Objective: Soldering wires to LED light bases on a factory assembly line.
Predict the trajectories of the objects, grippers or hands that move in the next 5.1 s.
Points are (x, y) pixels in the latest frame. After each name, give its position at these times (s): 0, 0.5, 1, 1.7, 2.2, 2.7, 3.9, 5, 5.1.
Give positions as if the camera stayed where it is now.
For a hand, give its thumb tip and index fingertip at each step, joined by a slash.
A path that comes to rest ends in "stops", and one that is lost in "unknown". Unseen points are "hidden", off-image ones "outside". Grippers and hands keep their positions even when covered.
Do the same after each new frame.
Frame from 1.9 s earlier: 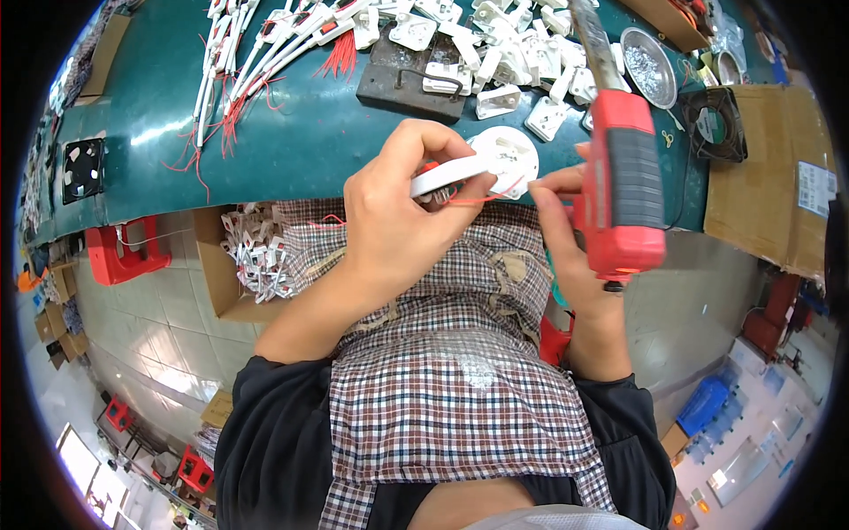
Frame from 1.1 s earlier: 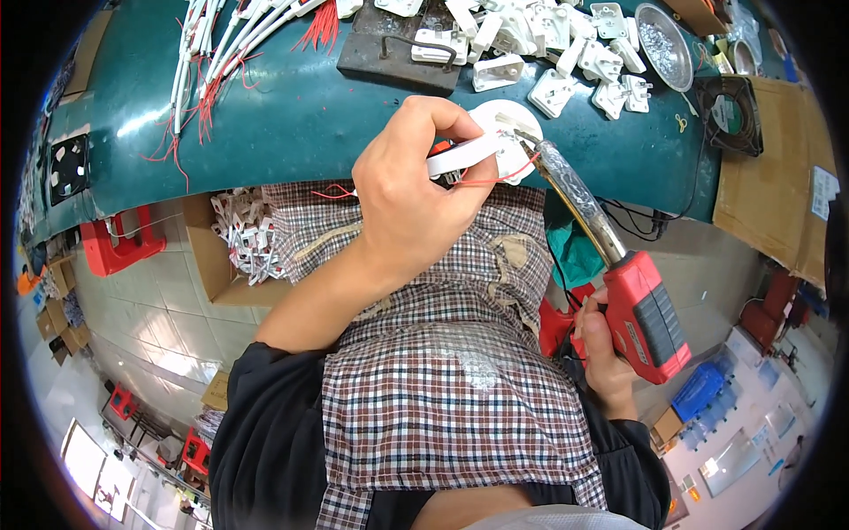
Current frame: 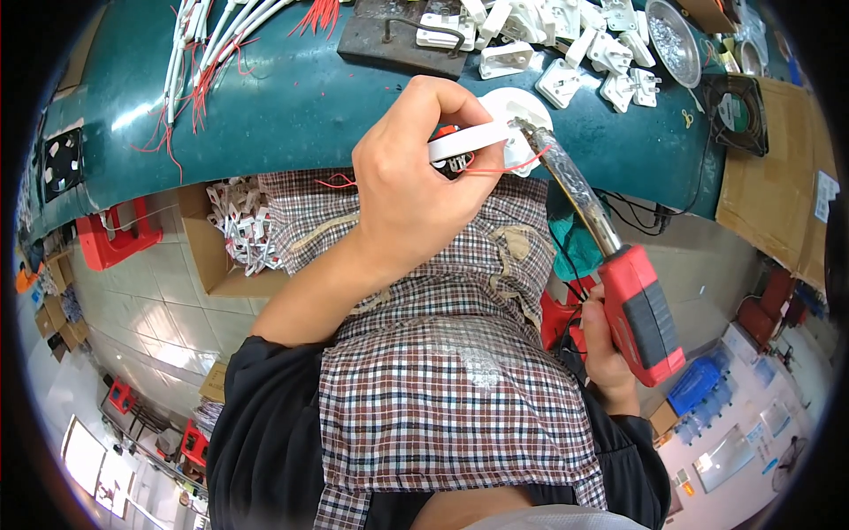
red soldering gun: (638, 307) (636, 304) (646, 308) (673, 301) (694, 174) (674, 150) (700, 254) (656, 319) (656, 320)
white switch housing with cord and red wires: (468, 140) (469, 140) (468, 140) (467, 139) (466, 133) (469, 107) (461, 114) (470, 115) (469, 116)
right hand: (570, 309)/(586, 290) (570, 305)/(583, 292) (578, 307)/(592, 290) (607, 293)/(616, 286) (570, 180)/(620, 131) (548, 163)/(594, 122) (615, 246)/(647, 208) (600, 313)/(616, 300) (606, 313)/(624, 302)

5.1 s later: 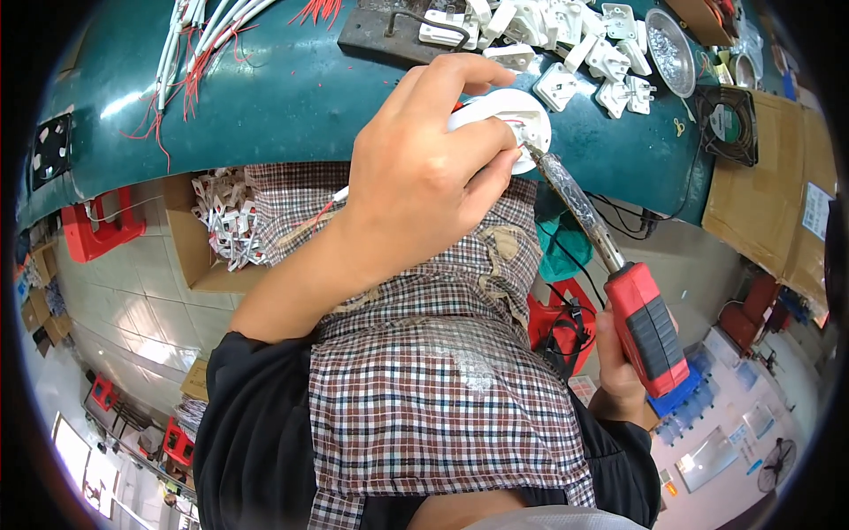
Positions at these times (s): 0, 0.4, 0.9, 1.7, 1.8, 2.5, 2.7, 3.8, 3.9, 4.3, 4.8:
red soldering gun: (645, 322) (654, 333) (646, 321) (671, 86) (649, 63) (681, 143) (658, 163) (642, 124) (630, 113) (615, 110) (674, 181)
white switch housing with cord and red wires: (468, 114) (469, 113) (470, 111) (462, 109) (464, 106) (383, 78) (219, 135) hidden hidden hidden hidden
white plastic plug base: (524, 131) (525, 131) (525, 129) (517, 132) (518, 130) (460, 127) (280, 147) hidden hidden hidden hidden
white plastic plug base: (608, 61) (608, 61) (608, 61) (608, 61) (608, 61) (600, 120) (578, 144) (534, 148) (528, 147) (524, 134) (521, 141)
left hand: (499, 150)/(499, 141) (499, 152)/(502, 142) (499, 153)/(501, 143) (497, 148)/(498, 142) (499, 149)/(500, 143) (453, 159)/(457, 90) (279, 179)/(264, 148) (523, 182)/(500, 143) (515, 178)/(494, 141) (420, 75)/(403, 70) outside
right hand: (595, 314)/(613, 304) (598, 320)/(617, 310) (595, 313)/(613, 301) (623, 96)/(670, 87) (618, 85)/(662, 69) (587, 152)/(652, 118) (566, 178)/(636, 138) (537, 144)/(592, 110) (532, 143)/(588, 110) (535, 131)/(598, 93) (576, 180)/(639, 147)

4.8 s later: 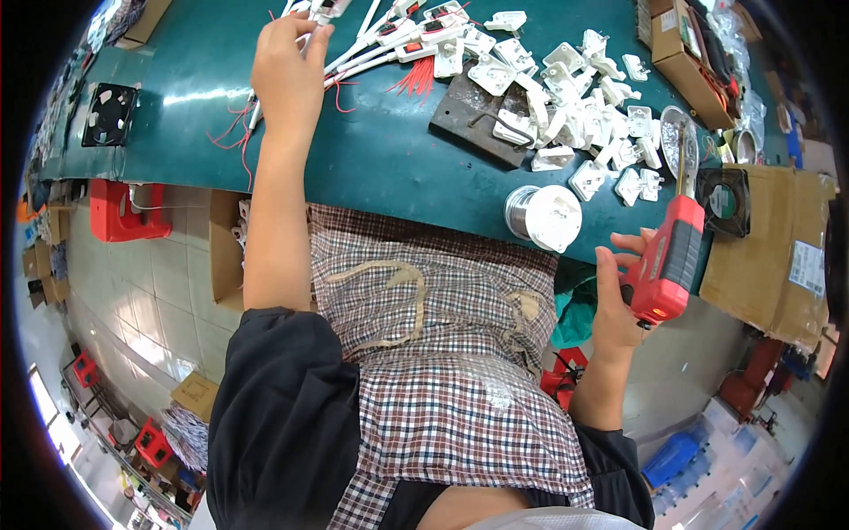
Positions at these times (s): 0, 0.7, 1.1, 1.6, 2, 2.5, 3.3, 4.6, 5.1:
red soldering gun: (669, 256) (680, 204) (656, 212) (668, 215) (666, 209) (628, 221) (686, 309) (629, 356) (634, 361)
white switch housing with cord and red wires: (326, 9) (573, 160) (566, 196) (551, 203) (547, 201) (517, 226) (522, 223) stops
left hand: (325, 24)/(313, 5) (530, 187)/(544, 139) (526, 222)/(542, 176) (538, 231)/(528, 195) (558, 244)/(518, 211) (540, 243)/(537, 210) (534, 217)/(530, 205) stops
right hand: (594, 255)/(644, 230) (588, 190)/(642, 166) (578, 224)/(627, 188) (591, 227)/(625, 191) (582, 231)/(613, 193) (568, 244)/(598, 207) (628, 303)/(653, 270) (569, 359)/(582, 344) (571, 361)/(586, 347)

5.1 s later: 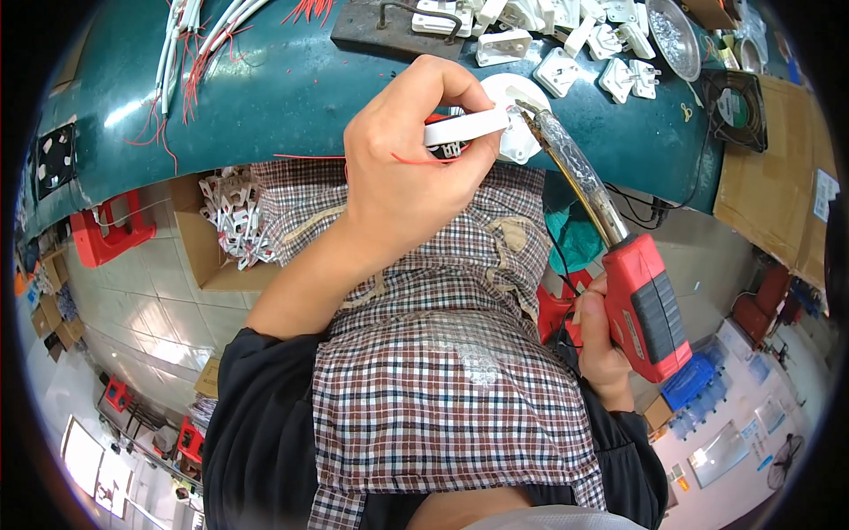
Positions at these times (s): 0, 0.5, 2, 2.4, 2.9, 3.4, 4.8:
red soldering gun: (645, 301) (641, 297) (709, 211) (654, 153) (661, 156) (623, 135) (663, 305)
white switch housing with cord and red wires: (466, 127) (465, 127) (488, 108) (484, 100) (460, 89) (456, 87) (481, 84)
left hand: (486, 119)/(472, 106) (488, 119)/(475, 106) (493, 137)/(489, 84) (485, 118)/(518, 69) (482, 120)/(520, 114) (503, 135)/(497, 122) (498, 134)/(495, 129)
right hand: (568, 300)/(584, 283) (568, 301)/(582, 283) (534, 181)/(623, 130) (542, 153)/(582, 123) (544, 150)/(574, 123) (527, 148)/(587, 117) (599, 310)/(611, 290)

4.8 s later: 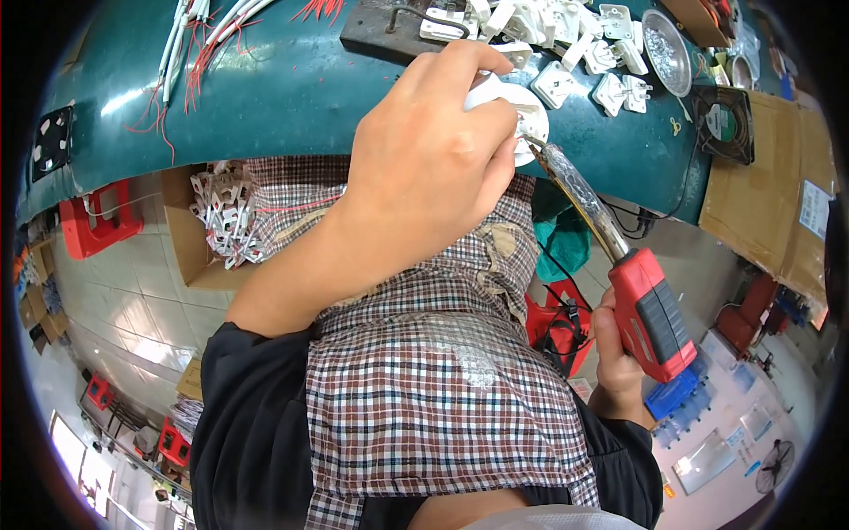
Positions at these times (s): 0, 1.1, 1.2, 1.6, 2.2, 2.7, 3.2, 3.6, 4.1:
red soldering gun: (650, 309) (652, 313) (652, 313) (664, 326) (683, 137) (632, 99) (647, 149) (670, 167) (694, 188)
white plastic plug base: (525, 130) (527, 128) (527, 128) (527, 125) (524, 130) (510, 131) (334, 131) hidden hidden
white switch housing with cord and red wires: (483, 91) (486, 89) (486, 89) (485, 89) (475, 89) (462, 90) (258, 135) hidden hidden
white plastic plug base: (609, 93) (609, 93) (609, 93) (609, 93) (609, 93) (601, 98) (596, 137) (579, 152) (565, 163)
left hand: (496, 140)/(494, 135) (503, 140)/(496, 137) (502, 141)/(495, 138) (502, 141)/(498, 137) (495, 141)/(491, 133) (502, 147)/(515, 114) (333, 173)/(320, 81) (236, 171)/(223, 130) (537, 199)/(539, 181)
right hand: (587, 314)/(599, 294) (593, 316)/(607, 303) (591, 317)/(606, 306) (600, 327)/(615, 308) (628, 136)/(671, 127) (594, 113)/(642, 97) (580, 160)/(634, 137) (565, 182)/(606, 154) (551, 183)/(629, 134)

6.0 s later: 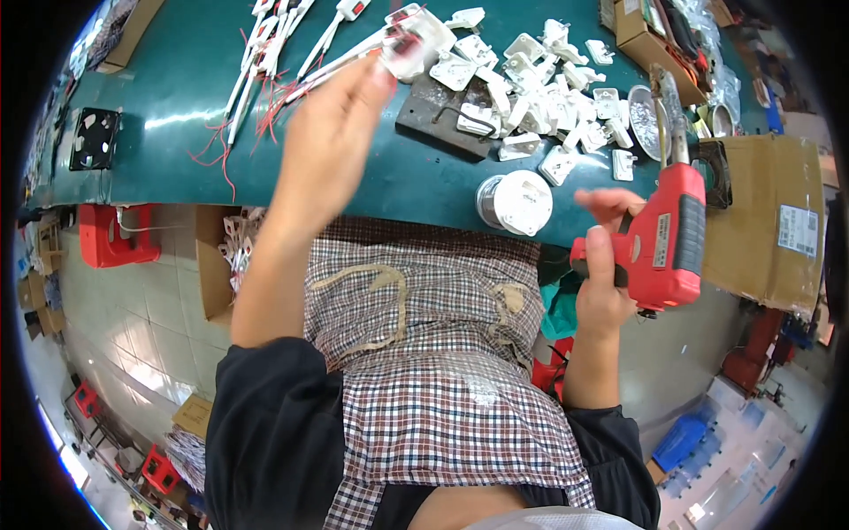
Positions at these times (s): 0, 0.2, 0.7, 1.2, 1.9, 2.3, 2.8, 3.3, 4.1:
red soldering gun: (666, 235) (677, 218) (627, 215) (616, 223) (652, 273) (628, 336) (609, 334) stops
white switch housing with cord and red wires: (410, 46) (500, 135) (518, 166) (491, 210) (480, 195) (490, 195) stops
left hand: (378, 71)/(384, 64) (465, 166)/(460, 138) (530, 225)/(513, 164) (511, 233)/(510, 197) (497, 196)/(491, 179) (504, 191)/(497, 179) (501, 200)/(497, 184) (504, 195)/(498, 177) (506, 195)/(500, 179)
right hand: (579, 227)/(612, 189) (576, 204)/(611, 172) (547, 208)/(599, 185) (532, 232)/(575, 201) (591, 279)/(616, 235) (563, 345)/(578, 325) (550, 343)/(561, 326) stops

